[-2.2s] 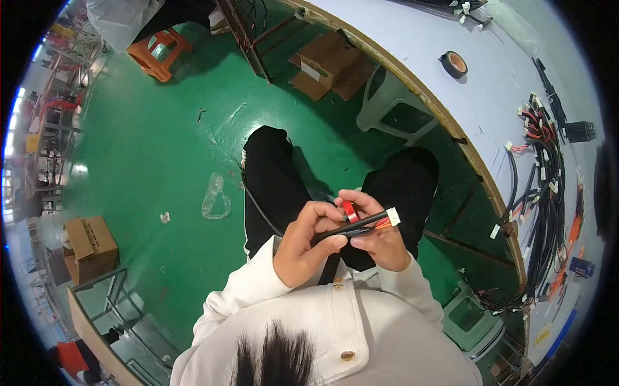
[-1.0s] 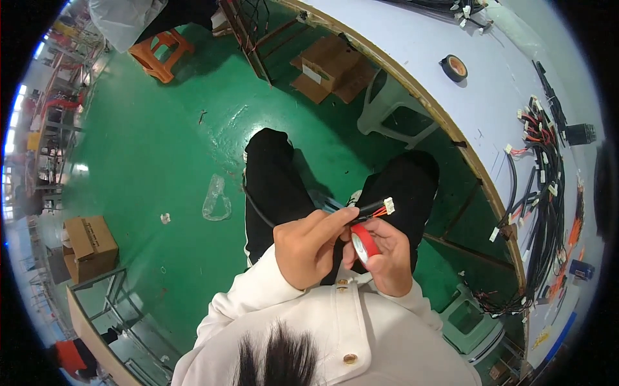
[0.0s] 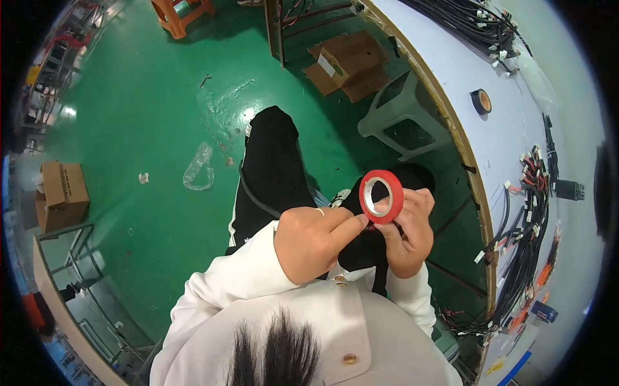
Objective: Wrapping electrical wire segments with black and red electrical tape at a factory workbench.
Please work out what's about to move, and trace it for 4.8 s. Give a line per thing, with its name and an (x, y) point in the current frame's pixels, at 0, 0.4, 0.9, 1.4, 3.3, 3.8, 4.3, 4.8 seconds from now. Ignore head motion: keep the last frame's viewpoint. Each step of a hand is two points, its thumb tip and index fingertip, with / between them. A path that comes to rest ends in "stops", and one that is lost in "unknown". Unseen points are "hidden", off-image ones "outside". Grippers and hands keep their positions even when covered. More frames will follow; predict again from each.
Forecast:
long black wire harness with white connectors: (369, 225) (369, 225) (352, 228) (370, 216) (373, 129) (378, 197) (362, 193) (361, 179)
red tape roll: (381, 196) (372, 194) (359, 218) hidden (503, 150) stops
left hand: (338, 232)/(355, 223) (340, 236)/(354, 225) (339, 227)/(348, 229) (341, 220)/(340, 213) (353, 135)/(375, 133) (364, 188)/(376, 197) (353, 185)/(367, 186) (348, 177)/(366, 166)
right hand: (377, 221)/(382, 210) (373, 225)/(379, 210) (365, 223)/(366, 225) (355, 232)/(350, 202) (543, 116)/(542, 115) (394, 198)/(396, 201) (359, 220)/(362, 220) (360, 208)/(362, 202)

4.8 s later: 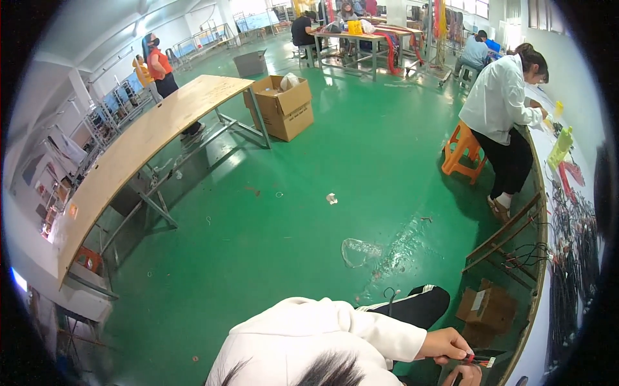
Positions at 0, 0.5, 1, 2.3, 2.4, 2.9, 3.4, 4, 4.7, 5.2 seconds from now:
long black wire harness with white connectors: (470, 359) (468, 356) (463, 364) (463, 365) (462, 366) (459, 360) (459, 366) (457, 369) (457, 376) (456, 377)
left hand: (464, 355)/(471, 359) (460, 354)/(468, 356) (453, 362)/(464, 363) (452, 362)/(464, 359) (454, 360)/(465, 358) (451, 357)/(459, 355) (451, 362)/(458, 359) (449, 365)/(456, 362) (447, 369)/(456, 367) (448, 372)/(460, 369)
right hand: (461, 367)/(466, 365) (458, 367)/(460, 364) (449, 369)/(453, 366) (452, 371)/(449, 370) (453, 370)/(450, 369) (442, 370)/(444, 371) (441, 373)/(443, 375) (442, 374)/(443, 376) (447, 378)/(443, 384) (449, 378)/(446, 384)

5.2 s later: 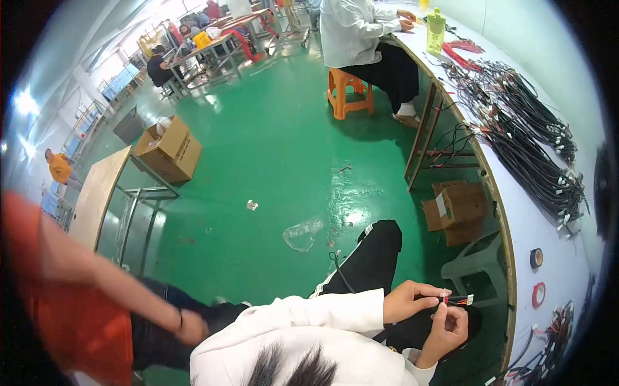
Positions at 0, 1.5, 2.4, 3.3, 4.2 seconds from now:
long black wire harness with white connectors: (450, 300) (419, 321) (418, 329) (404, 338) (416, 273)
left hand: (436, 302)/(449, 291) (406, 318)/(424, 310) (407, 324)/(416, 320) (393, 329)/(403, 330) (329, 185)/(324, 167)
right hand: (443, 306)/(445, 313) (441, 309)/(438, 309) (432, 312)/(424, 305) (419, 321)/(415, 320) (459, 339)/(462, 332)

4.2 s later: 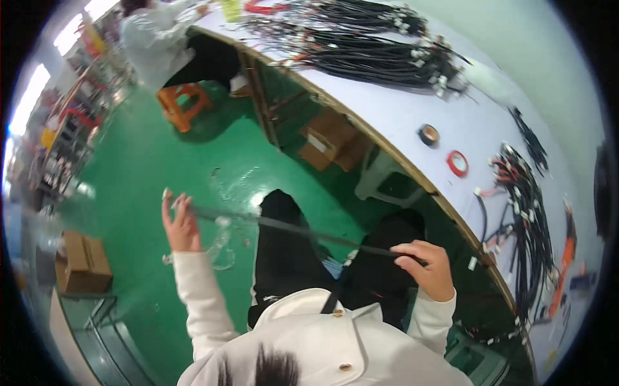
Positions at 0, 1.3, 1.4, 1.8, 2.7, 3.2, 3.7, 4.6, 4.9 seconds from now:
long black wire harness with white connectors: (305, 232) (342, 203) (343, 205) (355, 221) (345, 250) (345, 246) (343, 239) stops
black tape roll: (428, 135) (391, 216) (387, 218) (372, 226) (338, 241) (347, 251) (351, 258) (339, 252) (338, 229)
left hand: (185, 208)/(173, 196) (335, 215)/(348, 214) (334, 216)/(347, 216) (345, 226)/(356, 220) (335, 258)/(334, 229) (332, 260)/(338, 241) (319, 250)/(333, 230) (322, 244)/(324, 246) (327, 254)/(331, 250)
right hand: (398, 259)/(396, 250) (389, 206)/(379, 205) (370, 224)/(362, 225) (354, 234)/(356, 243) (345, 264)/(340, 223) (348, 271)/(341, 230) (357, 272)/(344, 251) (338, 262)/(332, 247) (365, 247)/(343, 250)

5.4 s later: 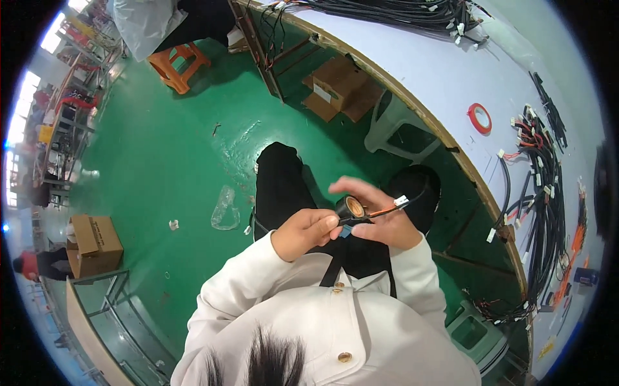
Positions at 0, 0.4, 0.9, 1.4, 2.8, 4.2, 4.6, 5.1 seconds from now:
long black wire harness with white connectors: (350, 221) (344, 213) (334, 211) (345, 214) (368, 228) (221, 144) (206, 180) (391, 1)
black tape roll: (350, 208) (357, 231) (356, 200) (347, 217) hidden hidden (449, 87) (449, 87)
left hand: (338, 217)/(333, 238) (326, 218)/(331, 212) (327, 213)/(331, 208) (334, 220)/(337, 229) (346, 219)/(342, 220) (210, 134)/(228, 137) (46, 149)/(55, 139) (299, 1)/(305, 3)
right hand: (354, 231)/(349, 185) (371, 220)/(347, 221) (373, 249)/(357, 233) (346, 235)/(338, 200) (360, 209)/(355, 199) (419, 85)/(439, 70) (314, 224)/(299, 197) (456, 24)/(454, 0)

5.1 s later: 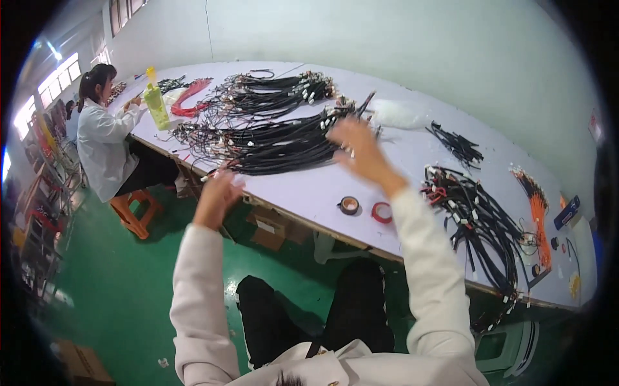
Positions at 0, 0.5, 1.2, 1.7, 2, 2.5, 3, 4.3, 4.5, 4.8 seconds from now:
short black cable with white connectors: (425, 251) (425, 251) hidden hidden hidden hidden hidden hidden (236, 353) (258, 318)
left hand: (229, 175)/(234, 174) (266, 306)/(257, 292) (242, 330)/(242, 328) (255, 359)/(253, 356) (247, 379)/(245, 379) (245, 347)/(245, 347) (243, 327)/(243, 322) (102, 349)/(112, 349) (209, 324)/(233, 330) (289, 327)/(294, 328)
right hand: (339, 156)/(333, 137) (328, 316)/(328, 311) (332, 288)/(334, 287) (355, 285)/(354, 286) (354, 288)/(356, 288) (344, 276)/(346, 278) (268, 254)/(270, 254) (297, 286)/(293, 280) (265, 295)/(261, 289) (264, 334)/(261, 325)

